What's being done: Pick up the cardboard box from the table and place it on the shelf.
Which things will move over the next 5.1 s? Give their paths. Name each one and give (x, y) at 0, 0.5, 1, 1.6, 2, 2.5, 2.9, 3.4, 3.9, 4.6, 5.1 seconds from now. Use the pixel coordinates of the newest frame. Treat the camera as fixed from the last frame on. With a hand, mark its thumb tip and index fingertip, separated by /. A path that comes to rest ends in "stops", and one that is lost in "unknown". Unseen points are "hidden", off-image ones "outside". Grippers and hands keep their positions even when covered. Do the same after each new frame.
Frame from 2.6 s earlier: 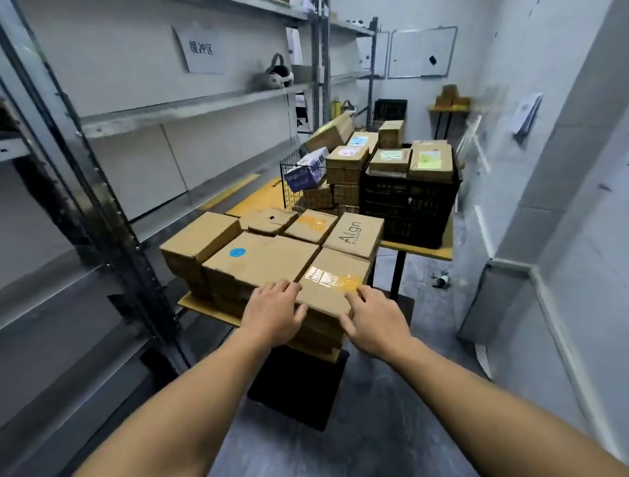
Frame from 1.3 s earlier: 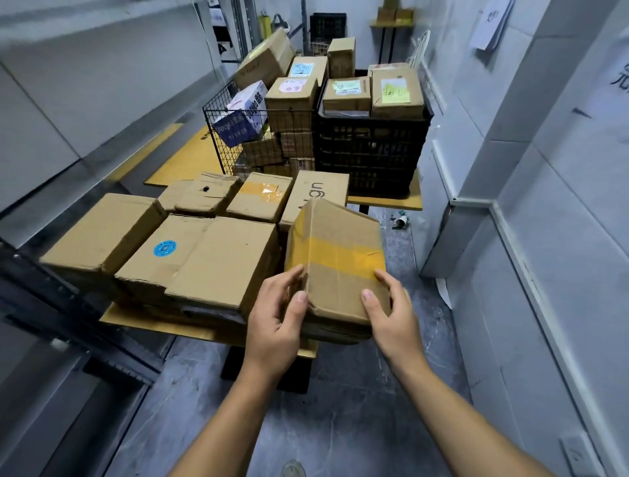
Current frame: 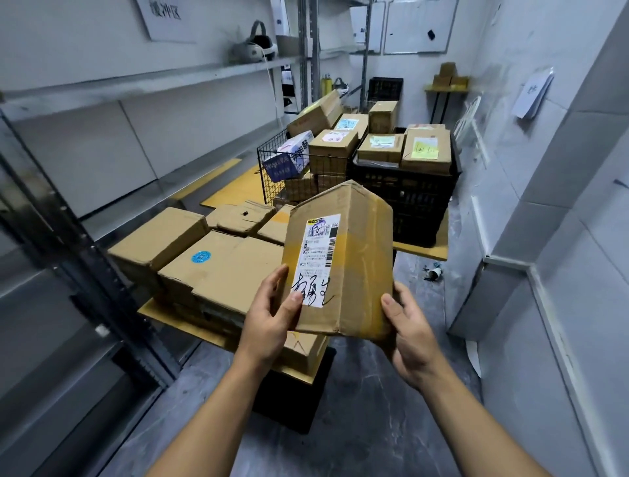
cardboard box with yellow tape: (339, 261) (241, 262) (3, 322) hidden hidden hidden hidden hidden hidden hidden hidden
left hand: (302, 294)/(288, 265) (227, 306)/(198, 272) (30, 379)/outside outside unknown
right hand: (376, 291)/(379, 276) (292, 299)/(299, 255) (98, 361)/(121, 290) outside outside unknown

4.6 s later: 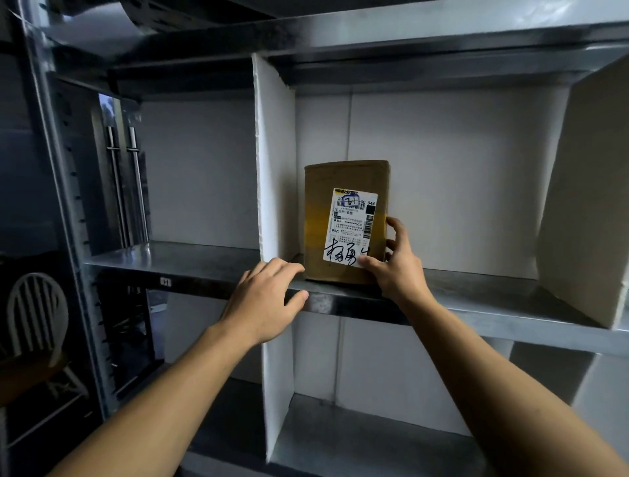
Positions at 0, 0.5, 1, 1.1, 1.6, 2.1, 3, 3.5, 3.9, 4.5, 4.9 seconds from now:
left hand: (305, 288)/(303, 264) (291, 293)/(293, 269) (327, 339)/(334, 312) (364, 365)/(368, 335) outside unknown
right hand: (358, 257)/(385, 216) (353, 259)/(379, 220) (391, 302)/(407, 276) (422, 341)/(440, 317) outside unknown

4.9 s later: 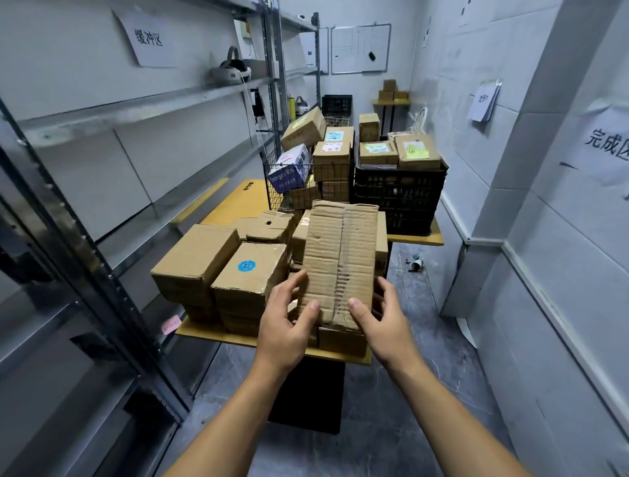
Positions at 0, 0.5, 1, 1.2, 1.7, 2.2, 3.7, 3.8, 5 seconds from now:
cardboard box labeled 7786: (339, 266) (327, 262) (292, 262) (259, 267) outside hidden hidden hidden hidden
left hand: (317, 302)/(307, 271) (299, 288)/(287, 272) (271, 299)/(250, 271) (240, 310)/(216, 281) outside unknown
right hand: (345, 299)/(367, 276) (357, 299)/(367, 278) (330, 291)/(336, 263) (293, 303)/(305, 262) (29, 402)/(58, 323) unknown

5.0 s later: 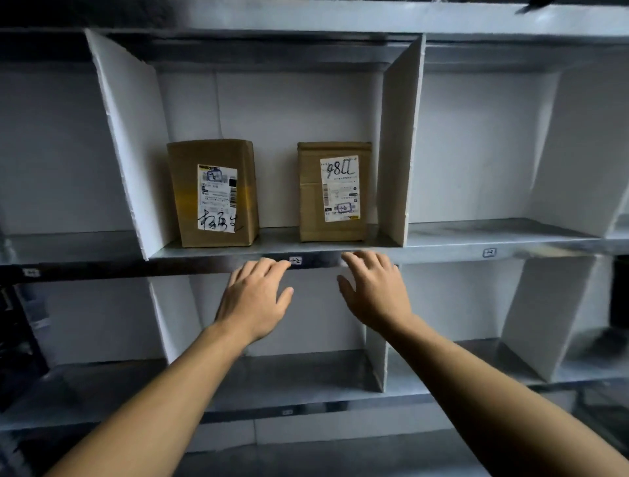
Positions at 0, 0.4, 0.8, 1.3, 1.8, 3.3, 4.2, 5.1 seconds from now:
left hand: (291, 284)/(287, 259) (420, 358)/(416, 332) outside outside outside outside outside outside
right hand: (338, 279)/(345, 256) (466, 385)/(474, 360) outside outside outside outside outside outside

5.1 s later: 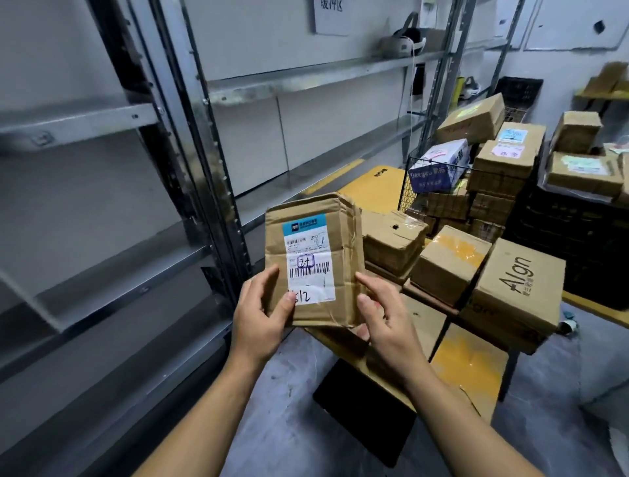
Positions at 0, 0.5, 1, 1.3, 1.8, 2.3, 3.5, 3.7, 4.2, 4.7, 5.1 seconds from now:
cardboard box with round blue sticker: (313, 261) (157, 281) outside outside hidden hidden hidden hidden hidden hidden hidden
left hand: (292, 294)/(278, 265) (163, 324)/(136, 290) outside outside unknown
right hand: (357, 293)/(355, 272) (212, 309)/(224, 264) outside outside outside outside unknown

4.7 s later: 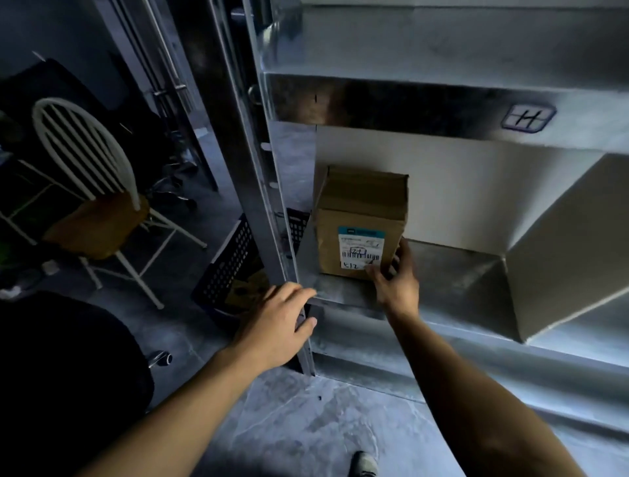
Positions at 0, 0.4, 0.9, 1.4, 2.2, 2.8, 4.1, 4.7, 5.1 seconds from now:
cardboard box with round blue sticker: (361, 224) (346, 231) (346, 231) hidden hidden hidden hidden hidden hidden
left hand: (316, 314)/(315, 285) (309, 322)/(312, 294) (442, 366)/(453, 339) outside unknown
right hand: (370, 263)/(398, 234) (373, 278)/(393, 258) (494, 398)/(511, 386) outside unknown

